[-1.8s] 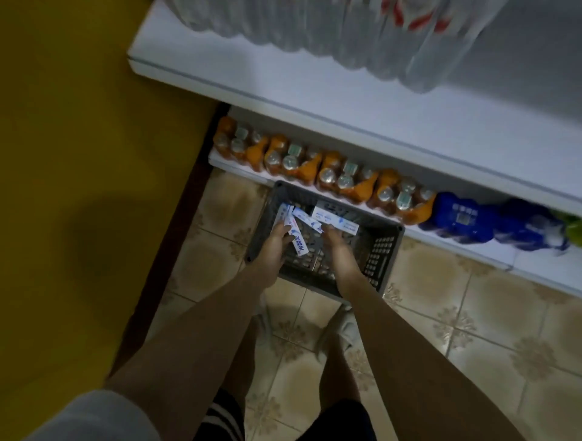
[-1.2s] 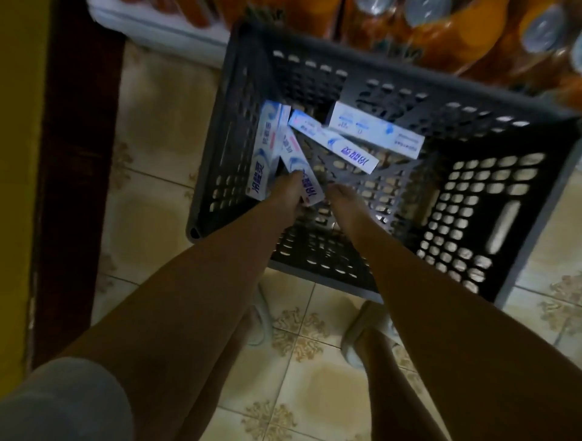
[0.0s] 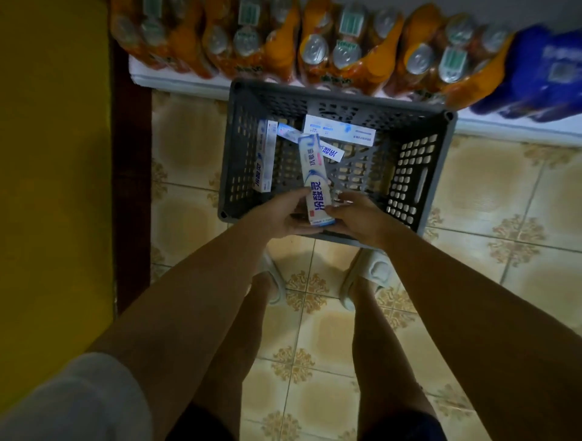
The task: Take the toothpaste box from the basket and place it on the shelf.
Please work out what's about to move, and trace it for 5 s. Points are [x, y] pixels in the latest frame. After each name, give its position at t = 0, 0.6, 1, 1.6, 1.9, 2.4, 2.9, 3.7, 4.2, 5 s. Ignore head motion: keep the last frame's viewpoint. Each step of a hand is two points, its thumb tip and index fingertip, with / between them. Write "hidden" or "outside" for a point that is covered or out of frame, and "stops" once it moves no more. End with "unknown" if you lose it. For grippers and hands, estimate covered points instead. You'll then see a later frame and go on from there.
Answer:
white and blue toothpaste box: [316, 180] [426, 191] hidden hidden hidden hidden hidden hidden hidden hidden
left hand: [315, 193]/[322, 202] [338, 267]/[335, 170] unknown
right hand: [322, 210]/[328, 202] outside unknown

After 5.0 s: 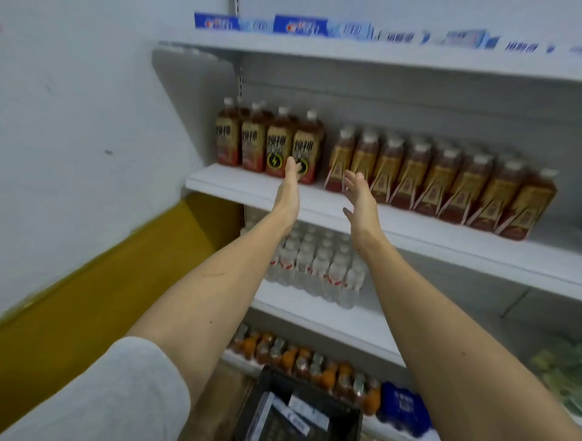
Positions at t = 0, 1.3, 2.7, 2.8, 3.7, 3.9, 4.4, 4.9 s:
white and blue toothpaste box: [291, 416] [291, 416] [288, 422] [290, 415] [299, 363] [310, 330] [338, 228] [392, 81]
left hand: [290, 160]/[300, 166] [280, 401]/[283, 411] [295, 424]/[294, 434] [298, 422]/[297, 430] [290, 361]/[294, 361] [288, 314]/[291, 320] [300, 222]/[310, 221] [348, 69]/[357, 68]
right hand: [359, 176]/[346, 172] [295, 408]/[292, 414] outside outside [323, 343]/[319, 348] [337, 315]/[332, 324] [367, 228]/[364, 227] [438, 88]/[445, 79]

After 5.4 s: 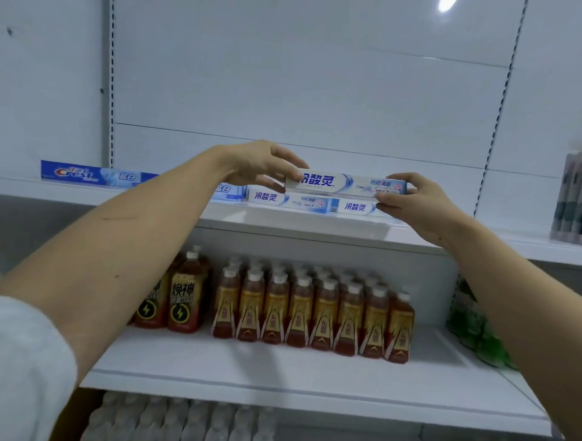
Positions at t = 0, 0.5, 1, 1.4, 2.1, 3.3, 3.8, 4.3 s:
white and blue toothpaste box: [346, 185] [404, 205] [393, 212] stops
left hand: [299, 178]/[304, 173] [364, 206]/[368, 194] [356, 212]/[359, 201] [372, 199]/[364, 186] [248, 153]/[260, 167] unknown
right hand: [378, 196]/[385, 183] [428, 211]/[433, 199] [420, 219]/[419, 208] [428, 203]/[425, 197] [333, 176]/[311, 181] outside unknown

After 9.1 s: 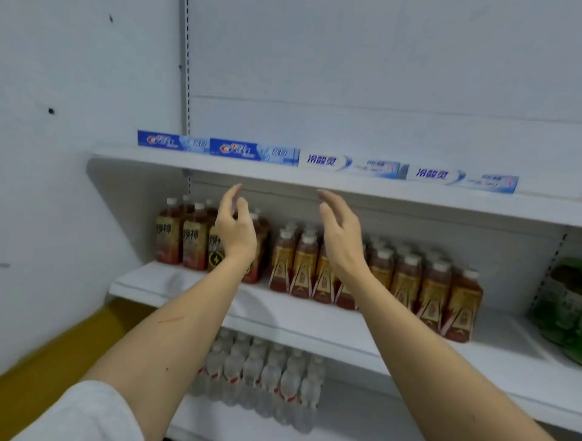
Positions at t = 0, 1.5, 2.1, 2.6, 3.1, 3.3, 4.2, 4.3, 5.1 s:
white and blue toothpaste box: outside outside outside outside outside outside outside outside [302, 310]
left hand: [239, 205]/[243, 192] outside outside outside outside outside outside outside [270, 300]/[269, 288]
right hand: [320, 212]/[314, 198] outside outside outside outside outside outside outside [350, 333]/[341, 324]

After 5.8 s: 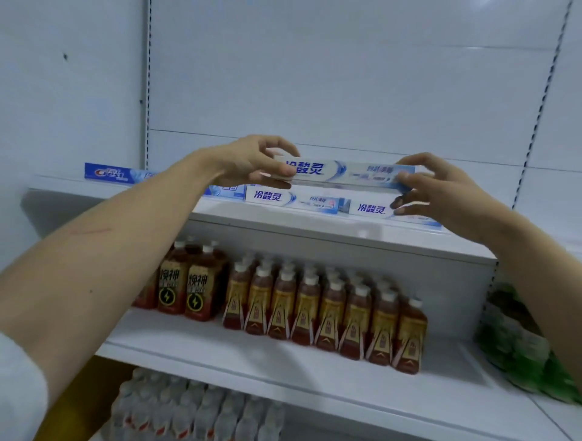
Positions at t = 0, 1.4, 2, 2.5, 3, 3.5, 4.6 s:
white and blue toothpaste box: [346, 173] [402, 217] [402, 217] [402, 217] hidden hidden hidden
blue Crest toothpaste box: [121, 175] [121, 175] [121, 175] [121, 175] [121, 175] [138, 178] [169, 184]
left hand: [297, 178]/[302, 162] [337, 165]/[323, 164] [94, 106]/[119, 137] [27, 102]/[62, 129] [99, 158]/[91, 146] [112, 180]/[137, 161] [156, 152]/[150, 170]
right hand: [401, 178]/[397, 172] [428, 171]/[429, 175] [207, 123]/[222, 139] [141, 106]/[155, 131] [137, 137]/[154, 148] [140, 181]/[158, 170] [182, 160]/[197, 168]

